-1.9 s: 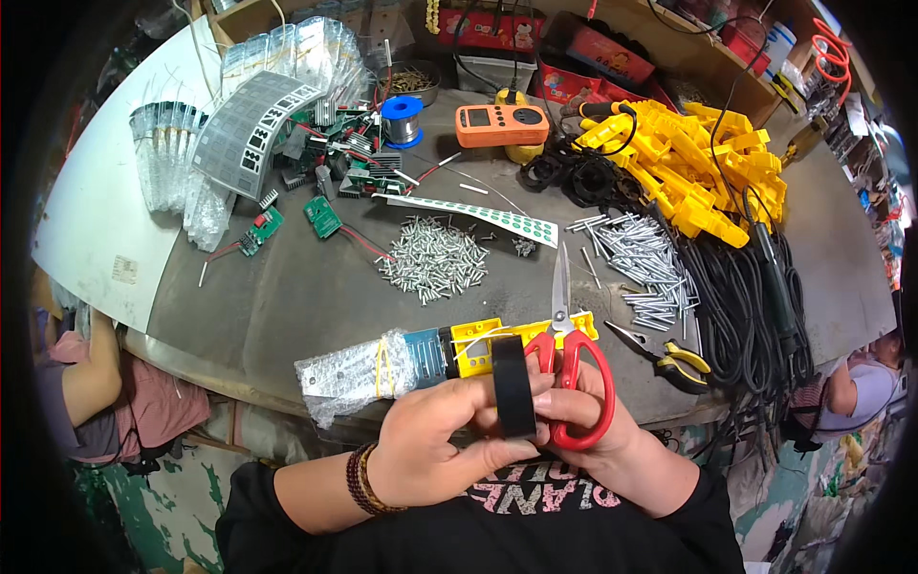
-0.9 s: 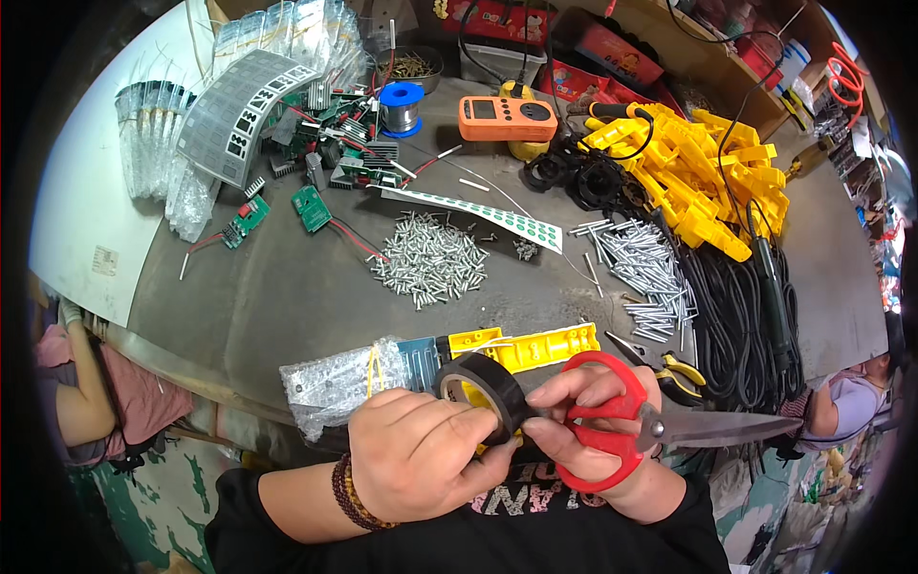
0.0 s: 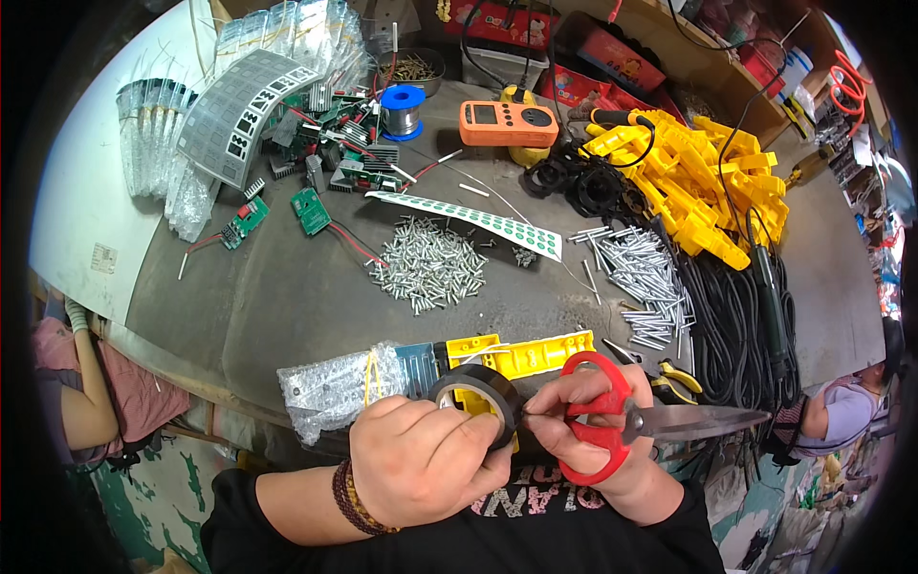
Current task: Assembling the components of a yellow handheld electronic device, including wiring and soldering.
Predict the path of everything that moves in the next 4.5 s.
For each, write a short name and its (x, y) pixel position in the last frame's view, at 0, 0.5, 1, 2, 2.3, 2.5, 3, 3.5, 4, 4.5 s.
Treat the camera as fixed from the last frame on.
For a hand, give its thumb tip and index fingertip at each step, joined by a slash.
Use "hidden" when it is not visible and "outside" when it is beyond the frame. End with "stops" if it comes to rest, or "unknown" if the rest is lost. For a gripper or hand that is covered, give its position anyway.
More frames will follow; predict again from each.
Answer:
black electrical tape roll: (478, 405) (476, 406) (478, 407) (474, 404) (476, 402) (479, 400) (479, 400) (479, 404) (477, 398) (487, 471)
red-handled scissors: (628, 420) (619, 422) (612, 433) (605, 425) (596, 426) (598, 423) (617, 399) (624, 397) (627, 409) (644, 392)
left hand: (484, 443)/(487, 427) (482, 443)/(486, 425) (483, 447)/(489, 427) (483, 445)/(487, 424) (491, 445)/(498, 415) (488, 446)/(492, 423) (488, 442)/(490, 421) (496, 448)/(488, 418) (487, 445)/(481, 411) (514, 507)/(512, 444)
right hand: (530, 420)/(571, 397) (536, 413)/(569, 407) (533, 409)/(569, 399) (530, 409)/(564, 394) (530, 415)/(558, 396) (532, 408)/(563, 400) (530, 421)/(567, 389) (529, 435)/(566, 401) (523, 446)/(560, 414) (543, 448)/(595, 396)

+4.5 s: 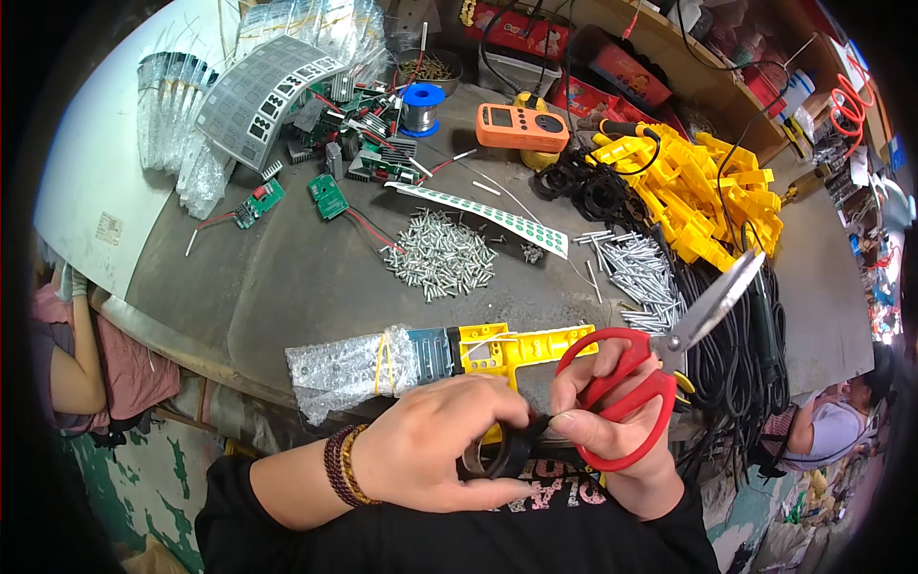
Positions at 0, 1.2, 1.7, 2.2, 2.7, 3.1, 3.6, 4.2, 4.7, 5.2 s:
black electrical tape roll: (496, 449) (462, 439) (95, 344) hidden hidden hidden hidden hidden hidden hidden
red-handled scissors: (653, 363) (576, 438) (691, 329) (680, 303) stops
small piece of black tape: hidden (507, 379) (77, 329) (172, 357) (498, 375) (609, 335) (563, 351) (515, 350) (518, 342) (516, 338)
yellow device housing with bubble-wrapped plate: (473, 350) (473, 350) (473, 350) (473, 350) (473, 350) (490, 346) (493, 353) (484, 361) (500, 376) (500, 376)
left hand: (520, 488)/(523, 422) (492, 478)/(503, 394) (113, 321)/(95, 314) (89, 285)/(90, 282) (437, 395)/(490, 327) (460, 355)/(478, 327) (474, 349)/(475, 341) (479, 338)/(483, 324) (484, 347)/(498, 328) (488, 342)/(490, 331)
right hand: (553, 427)/(601, 378) (579, 465)/(577, 421) (698, 344)/(698, 312) (708, 317)/(719, 296) (534, 385)/(538, 327) (597, 349)/(605, 335) (569, 363)/(577, 344) (537, 374)/(530, 348) (537, 354)/(522, 351) (536, 353)/(522, 350)

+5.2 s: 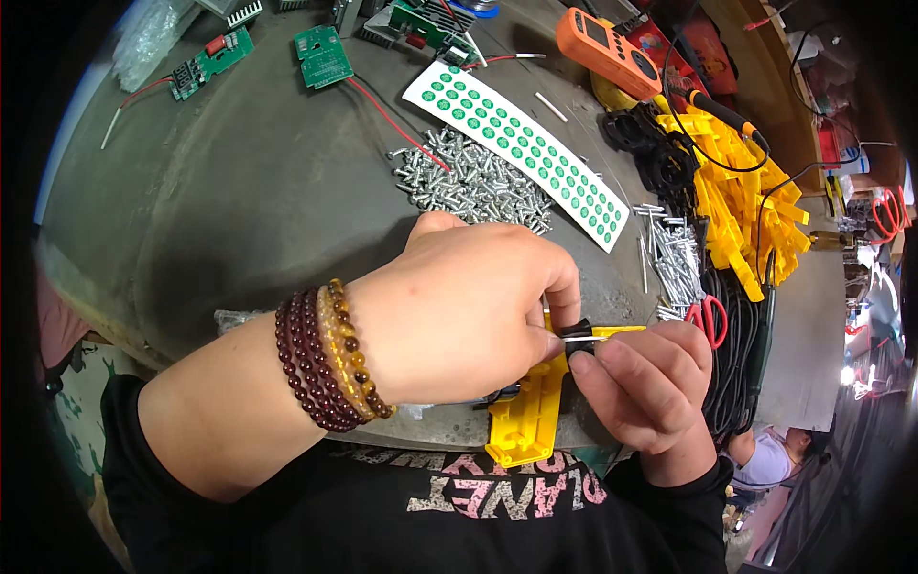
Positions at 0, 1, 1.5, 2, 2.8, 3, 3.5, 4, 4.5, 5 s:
small piece of black tape: (577, 339) (567, 349) (571, 339) (564, 331) (563, 347) (564, 347) (561, 343) (562, 347) (562, 359) (564, 359)
left hand: (539, 338)/(540, 319) (538, 337)/(538, 324) (543, 346)/(540, 330) (536, 324)/(532, 318) (528, 356)/(537, 336) (523, 360)/(533, 339) (554, 316)/(533, 324) (558, 342)/(538, 331) (554, 356)/(540, 337) (552, 358)/(543, 342)
right hand: (592, 359)/(586, 360) (584, 407)/(583, 395) (560, 360)/(562, 349) (555, 359)/(559, 353) (582, 334)/(576, 341) (581, 331)/(576, 343) (582, 332)/(576, 341) (582, 340)/(576, 345) (561, 375)/(569, 366) (583, 361)/(588, 344)

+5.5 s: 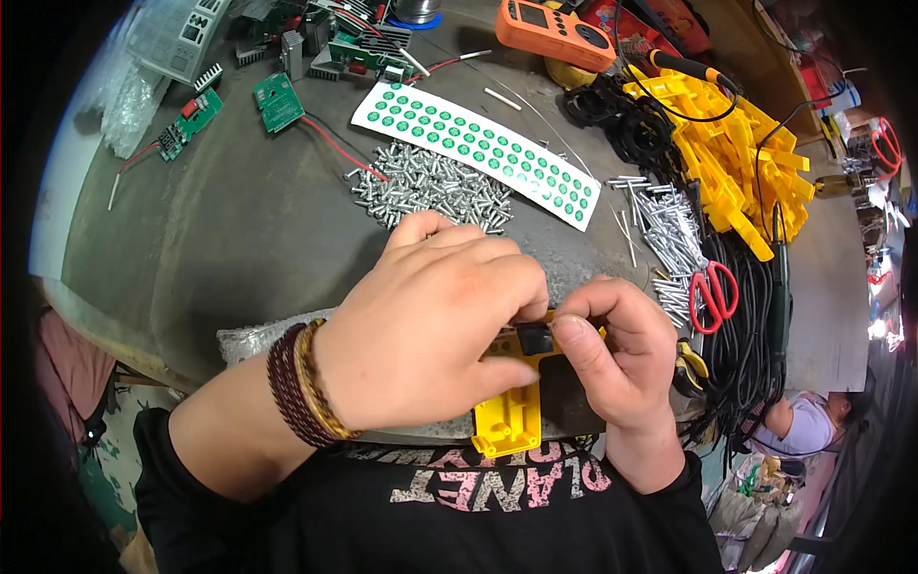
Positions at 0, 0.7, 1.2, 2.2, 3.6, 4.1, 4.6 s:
small piece of black tape: (534, 339) (541, 322) (539, 320) hidden hidden hidden hidden
green circuit board with heatsink and red wire: (277, 102) (277, 102) (277, 102) (277, 102) (263, 120) (464, 228) (701, 389)
short white insulating sleeve: (502, 99) (502, 99) (502, 99) (502, 99) (502, 99) (502, 99) (471, 101)
left hand: (517, 367)/(520, 319) (527, 334)/(511, 324) (518, 320)/(515, 279) (521, 359)/(512, 331) (246, 116)/(280, 89) (641, 379)/(680, 347) (462, 97)/(461, 83)
right hand: (551, 324)/(558, 319) (542, 330)/(563, 322) (544, 325)/(566, 318) (537, 339)/(561, 329) (572, 413)/(602, 408) (707, 375)/(715, 304) (689, 386)/(683, 375)

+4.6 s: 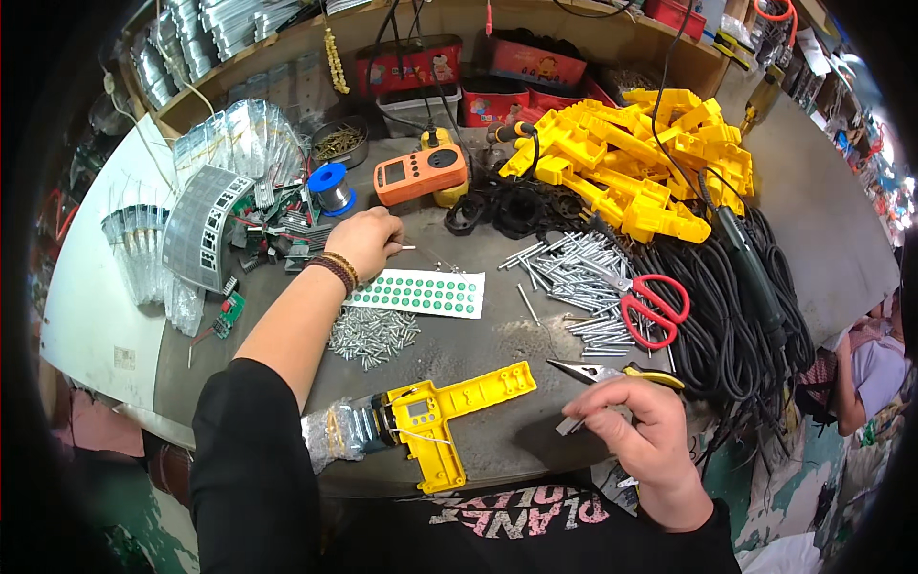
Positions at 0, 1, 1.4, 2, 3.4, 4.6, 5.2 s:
green circuit board with heatsink and red wire: (591, 412) (538, 459) (532, 463) hidden (509, 493) (620, 408) (508, 436)
short white insulating sleeve: (404, 247) (439, 400) (446, 414) (491, 443) hidden (513, 421) (396, 423)
left hand: (394, 249)/(389, 239) (436, 413)/(421, 363) (451, 434)/(436, 407) (479, 455)/(473, 446) (442, 509)/(449, 498) (414, 428)/(409, 416) (384, 447)/(382, 384)
right hand: (589, 412)/(580, 404) (502, 445)/(500, 430) (501, 441)/(492, 429) (495, 462)/(507, 432) (525, 484)/(478, 474) (660, 376)/(603, 359) (539, 434)/(493, 401)

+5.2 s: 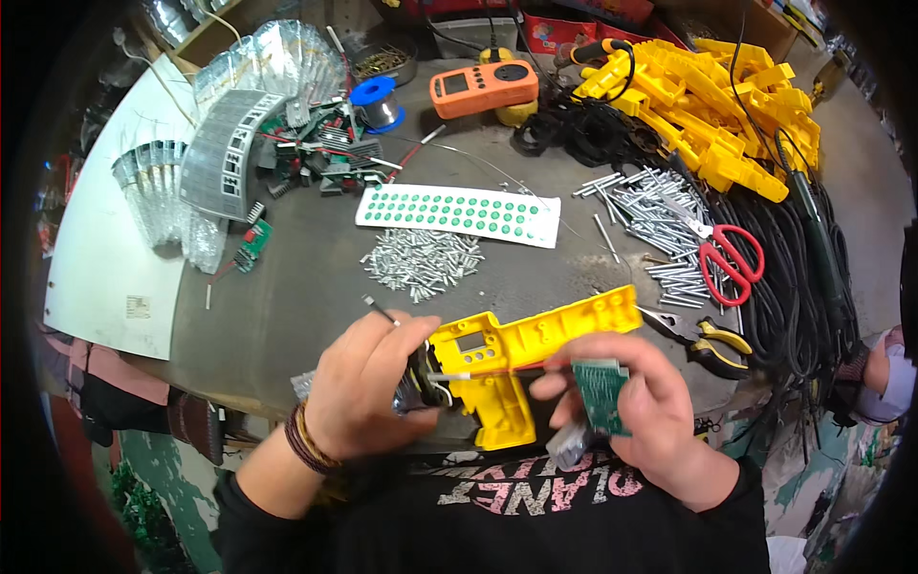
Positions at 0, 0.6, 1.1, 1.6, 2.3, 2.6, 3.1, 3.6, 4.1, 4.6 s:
yellow device housing with bubble-wrapped plate: (456, 356) (410, 457) (405, 483) (417, 471) (429, 454) (420, 458) (434, 444) (482, 363) (487, 345) (492, 346)
green circuit board with heatsink and red wire: (602, 397) outside (552, 573) (542, 564) (555, 566) (549, 561) (556, 549) (520, 409) (535, 344) (527, 347)
left hand: (425, 401)/(428, 325) (422, 435)/(350, 439) (380, 458)/(345, 468) (402, 458)/(353, 456) (410, 421)/(369, 456) (397, 440)/(361, 449) (389, 430)/(388, 439) (451, 405)/(481, 337) (489, 339)/(492, 329) (501, 326)/(495, 325)
right hand: (635, 396)/(572, 350) outside/(499, 551) outside/(521, 552) outside/(485, 526) outside/(492, 530) outside/(504, 518) (568, 573)/(508, 492) (524, 428)/(492, 387) (524, 326)/(524, 286) (519, 446)/(509, 392)

